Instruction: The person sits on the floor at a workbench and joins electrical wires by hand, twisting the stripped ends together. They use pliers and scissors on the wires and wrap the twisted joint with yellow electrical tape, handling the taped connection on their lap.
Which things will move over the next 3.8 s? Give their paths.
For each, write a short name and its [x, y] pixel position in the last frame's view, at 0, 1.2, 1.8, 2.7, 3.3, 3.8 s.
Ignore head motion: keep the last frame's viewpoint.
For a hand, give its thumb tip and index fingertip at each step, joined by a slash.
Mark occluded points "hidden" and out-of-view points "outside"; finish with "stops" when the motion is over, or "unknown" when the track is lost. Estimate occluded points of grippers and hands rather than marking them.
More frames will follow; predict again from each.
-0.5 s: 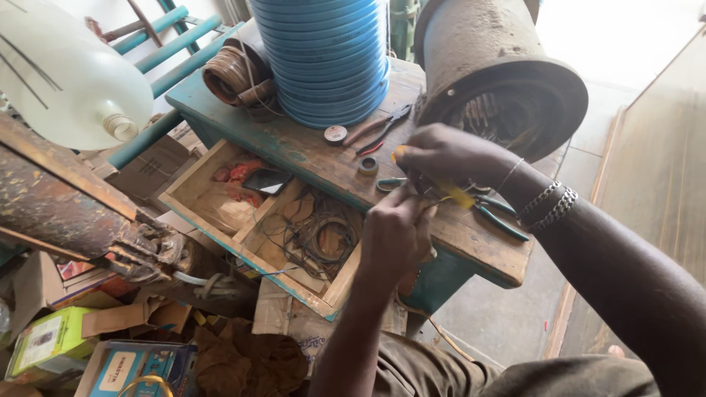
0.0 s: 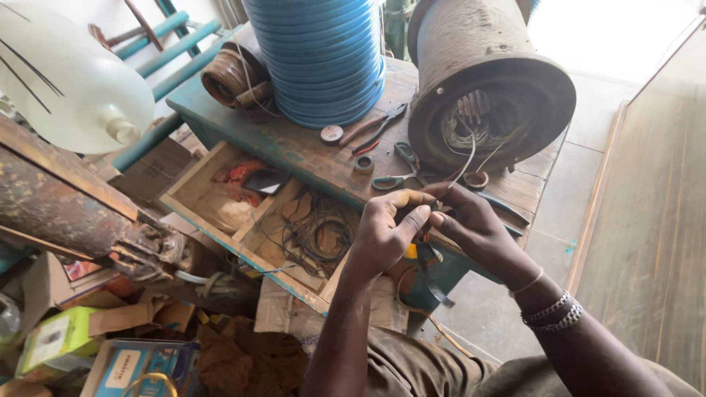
joined yellow and white electrical wires: [435, 205] [423, 204] [418, 196] [426, 206] [425, 200] [420, 200]
black tape strip with yellow backing: [424, 256] [404, 250] [477, 196] [472, 211] [469, 220] [473, 230]
left hand: [424, 207]/[431, 200] [415, 202]/[419, 198] [405, 194]/[401, 192] [418, 203]/[425, 200] [414, 199]/[415, 193] [410, 196]/[409, 190]
right hand: [437, 215]/[425, 200] [433, 201]/[443, 204] [523, 196]/[503, 201] [420, 218]/[415, 204] [494, 242]/[504, 242] [515, 249]/[509, 260]

